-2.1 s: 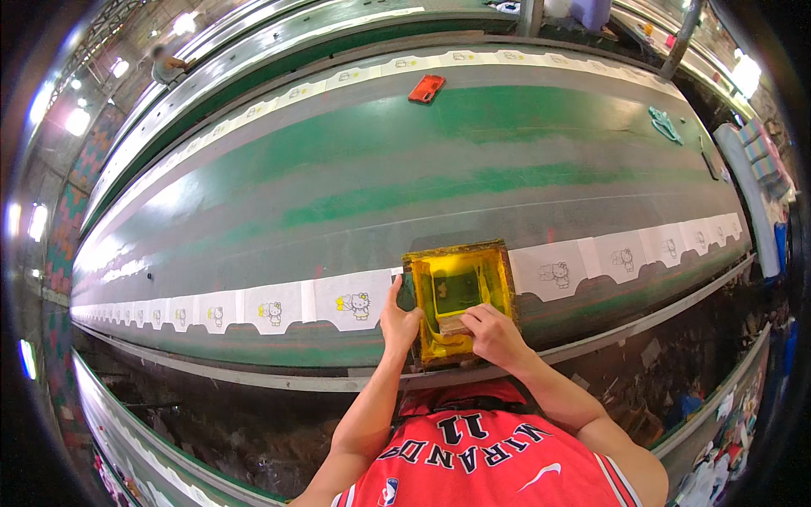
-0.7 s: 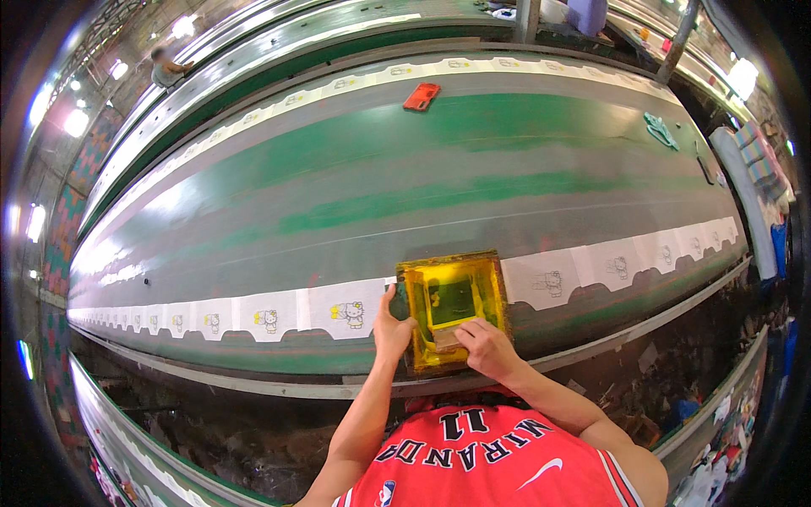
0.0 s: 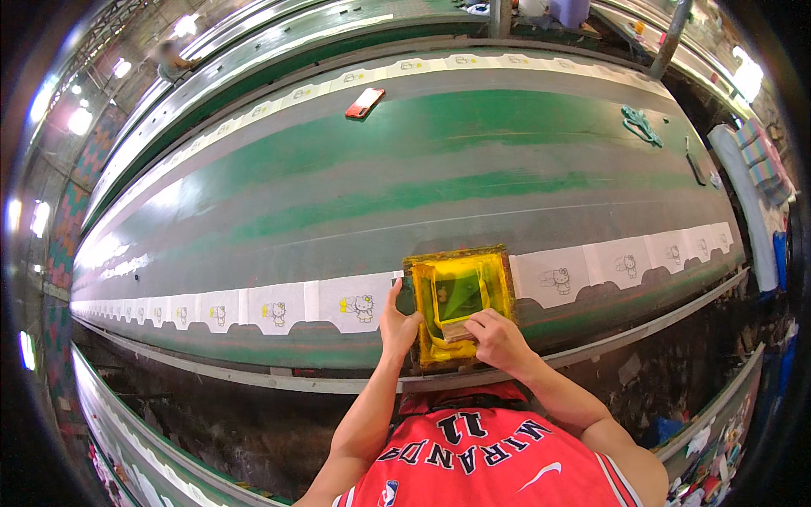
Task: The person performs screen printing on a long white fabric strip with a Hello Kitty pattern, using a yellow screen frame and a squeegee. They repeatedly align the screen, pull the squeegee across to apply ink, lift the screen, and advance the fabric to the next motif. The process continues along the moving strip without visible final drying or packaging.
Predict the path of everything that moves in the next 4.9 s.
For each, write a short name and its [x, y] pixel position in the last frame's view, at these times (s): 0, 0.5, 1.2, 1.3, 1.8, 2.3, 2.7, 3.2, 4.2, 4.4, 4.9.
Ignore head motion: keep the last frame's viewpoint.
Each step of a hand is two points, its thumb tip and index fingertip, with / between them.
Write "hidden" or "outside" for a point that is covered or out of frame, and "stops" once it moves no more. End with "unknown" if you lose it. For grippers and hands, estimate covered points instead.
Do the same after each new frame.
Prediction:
yellow screen printing frame: [460, 307] [462, 306] [461, 306] [463, 306] [547, 289] [548, 292] [551, 292] [550, 293] [619, 277] stops
wooden squeegee: [463, 330] [466, 335] [458, 327] [462, 332] [551, 311] [561, 309] [559, 311] [558, 312] [632, 291] [632, 291] [623, 248]
left hand: [416, 312]/[397, 277] [417, 312]/[398, 278] [419, 316]/[399, 283] [421, 314]/[401, 280] [507, 299]/[488, 261] [512, 301]/[491, 266] [515, 300]/[495, 268] [515, 301]/[495, 269] [591, 283]/[577, 251] stops
right hand: [478, 337]/[468, 327] [482, 346]/[472, 333] [472, 331]/[469, 326] [475, 342]/[469, 333] [565, 319]/[560, 307] [574, 317]/[568, 307] [570, 321]/[564, 308] [567, 317]/[564, 307] [639, 297]/[636, 288] [641, 299]/[637, 288] [625, 252]/[622, 247]

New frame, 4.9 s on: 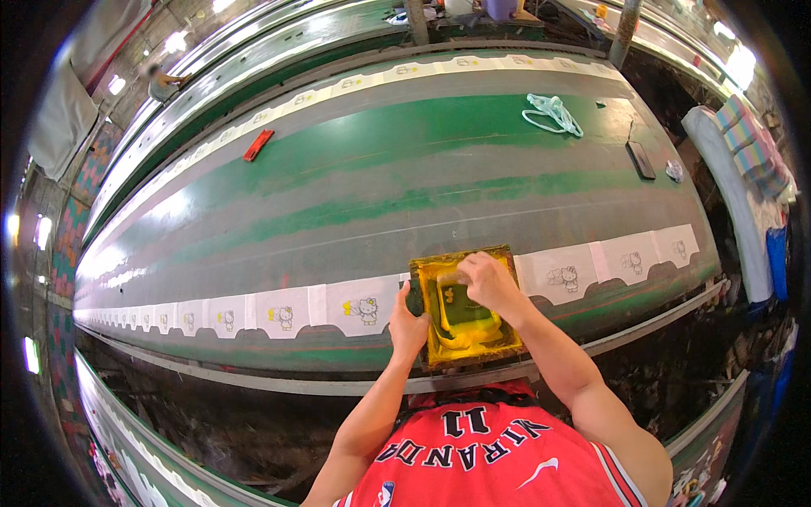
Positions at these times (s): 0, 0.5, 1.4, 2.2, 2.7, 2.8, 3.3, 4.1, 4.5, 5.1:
yellow screen printing frame: [466, 307] [468, 304] [556, 290] [559, 289] [562, 289] [569, 284] [625, 271] [626, 273] [627, 272] [638, 265]
wooden squeegee: [464, 275] [471, 326] [567, 306] [559, 266] [570, 312] [580, 303] [637, 286] [641, 294] [627, 241] [654, 282]
left hand: [424, 314]/[405, 283] [425, 314]/[405, 279] [518, 297]/[499, 265] [522, 297]/[501, 266] [526, 298]/[505, 266] [537, 295]/[518, 261] [597, 279]/[584, 246] [602, 280]/[584, 252] [603, 279]/[585, 251] [618, 276]/[602, 248]
right hand: [468, 280]/[463, 274] [485, 337]/[478, 325] [578, 314]/[573, 304] [566, 273]/[560, 266] [580, 319]/[575, 308] [593, 313]/[588, 301] [644, 293]/[641, 283] [649, 304]/[645, 292] [632, 246]/[629, 242] [661, 289]/[659, 278]

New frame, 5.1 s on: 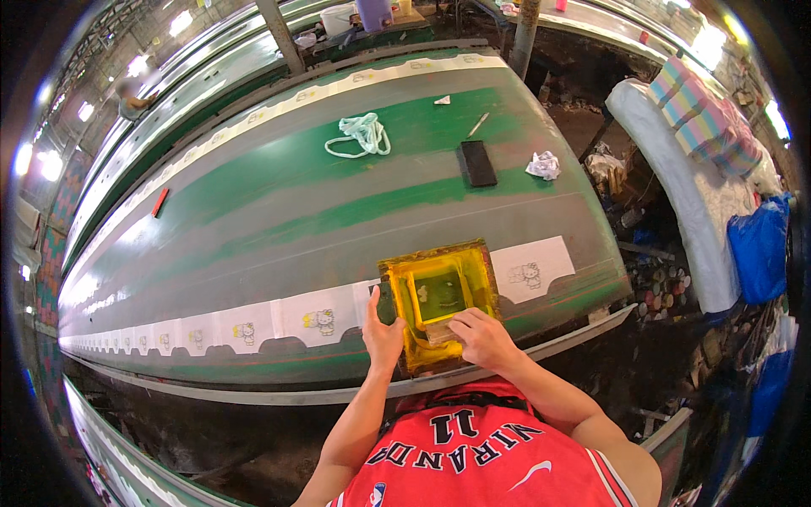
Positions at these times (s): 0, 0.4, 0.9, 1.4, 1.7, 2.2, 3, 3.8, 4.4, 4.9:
yellow screen printing frame: [438, 304] [516, 285] [519, 287] [523, 288] [522, 289] [527, 283] [625, 268] [655, 242] [628, 228] [624, 289]
wooden squeegee: [445, 331] [527, 306] [533, 306] [519, 258] [529, 298] [543, 325] [630, 311] [665, 278] [655, 253] [650, 281]
left hand: [400, 320]/[376, 288] [477, 299]/[454, 268] [484, 300]/[459, 270] [486, 299]/[462, 269] [486, 300]/[463, 271] [489, 295]/[466, 266] [602, 273]/[590, 240] [636, 252]/[625, 224] [625, 264]/[604, 256] [636, 330]/[621, 355]
right hand: [463, 338]/[452, 326] [540, 312]/[533, 301] [547, 314]/[539, 302] [526, 261]/[523, 257] [540, 305]/[534, 295] [568, 304]/[578, 279] [656, 279]/[650, 273] [679, 245]/[672, 241] [646, 202]/[634, 200] [622, 238]/[607, 237]

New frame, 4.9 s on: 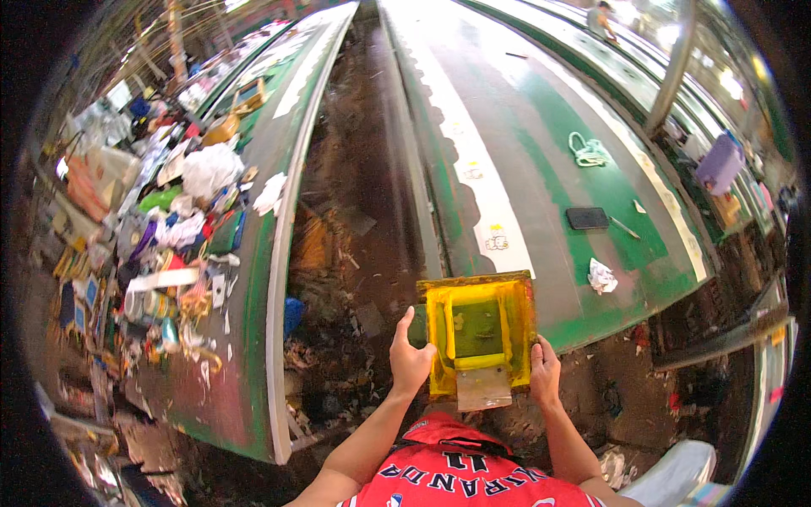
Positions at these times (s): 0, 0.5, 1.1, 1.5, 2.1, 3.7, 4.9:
yellow screen printing frame: [479, 333] [415, 338] [345, 288] [335, 233] [337, 143] [285, 105] [292, 111]
wooden squeegee: [483, 388] [441, 386] [373, 337] [360, 276] [354, 172] [304, 103] [310, 108]
left hand: [429, 345]/[409, 307] [374, 363]/[344, 333] [309, 312]/[284, 286] [304, 253]/[283, 235] [313, 157]/[299, 146] [282, 114]/[266, 116] [288, 119]/[272, 125]
right hand: [537, 344]/[537, 334] [477, 331]/[479, 316] [403, 279]/[407, 269] [384, 223]/[388, 217] [374, 133]/[378, 131] [297, 95]/[292, 98] [300, 99]/[299, 102]

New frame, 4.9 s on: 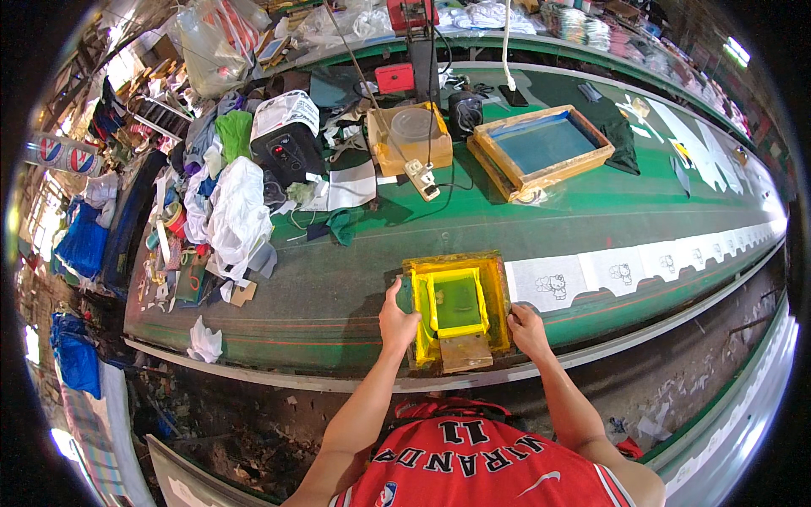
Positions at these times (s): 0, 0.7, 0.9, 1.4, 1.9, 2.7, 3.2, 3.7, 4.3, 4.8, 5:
yellow screen printing frame: [457, 309] [460, 310] [459, 309] [458, 311] [459, 310] [545, 298] [545, 297] [545, 298] [612, 281] stops
wooden squeegee: [465, 352] [466, 353] [462, 339] [454, 306] [459, 335] [543, 323] [544, 331] [537, 310] [606, 306] stops
left hand: [415, 314]/[396, 278] [418, 317]/[401, 282] [415, 316]/[399, 281] [420, 316]/[401, 281] [419, 316]/[401, 282] [508, 305]/[489, 272] [509, 306]/[490, 274] [510, 307]/[491, 275] [583, 290]/[571, 258] [588, 295]/[571, 264] [587, 295]/[571, 265]
right hand: [511, 315]/[511, 309] [476, 357]/[474, 334] [466, 351]/[465, 338] [464, 313]/[461, 307] [470, 339]/[465, 332] [565, 323]/[566, 314] [569, 331]/[564, 323] [561, 309]/[557, 302] [632, 305]/[630, 297] stops

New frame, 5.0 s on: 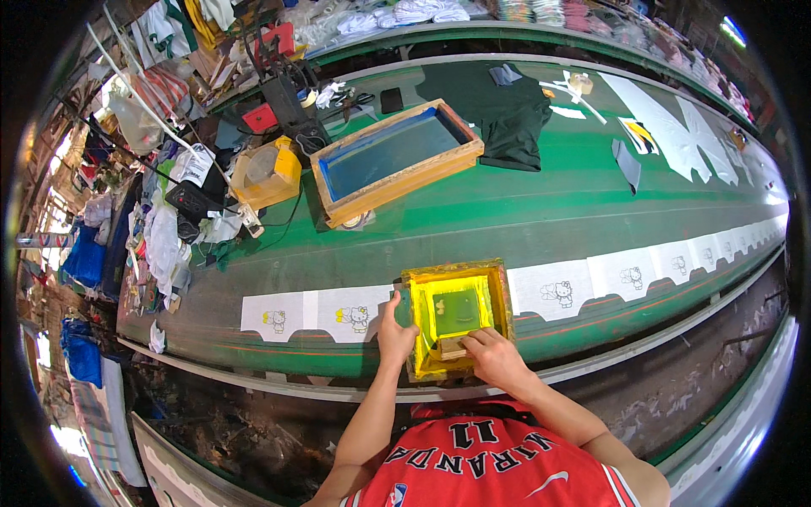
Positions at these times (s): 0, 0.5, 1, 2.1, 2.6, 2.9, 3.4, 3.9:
yellow screen printing frame: [457, 318] [458, 319] [461, 321] [552, 305] [551, 306] [552, 305] [556, 304] [623, 287]
wooden squeegee: [459, 346] [459, 345] [453, 303] [564, 329] [568, 340] [552, 274] [567, 329] [637, 303]
left hand: [415, 328]/[397, 293] [416, 326]/[398, 291] [417, 328]/[400, 293] [513, 314]/[496, 280] [513, 314]/[495, 282] [515, 313]/[497, 281] [523, 313]/[504, 279] [595, 297]/[582, 265]
right hand: [473, 356]/[466, 343] [473, 356]/[466, 344] [466, 309]/[460, 303] [575, 337]/[571, 327] [578, 346]/[574, 337] [562, 279]/[560, 276] [584, 343]/[578, 325] [645, 318]/[642, 300]

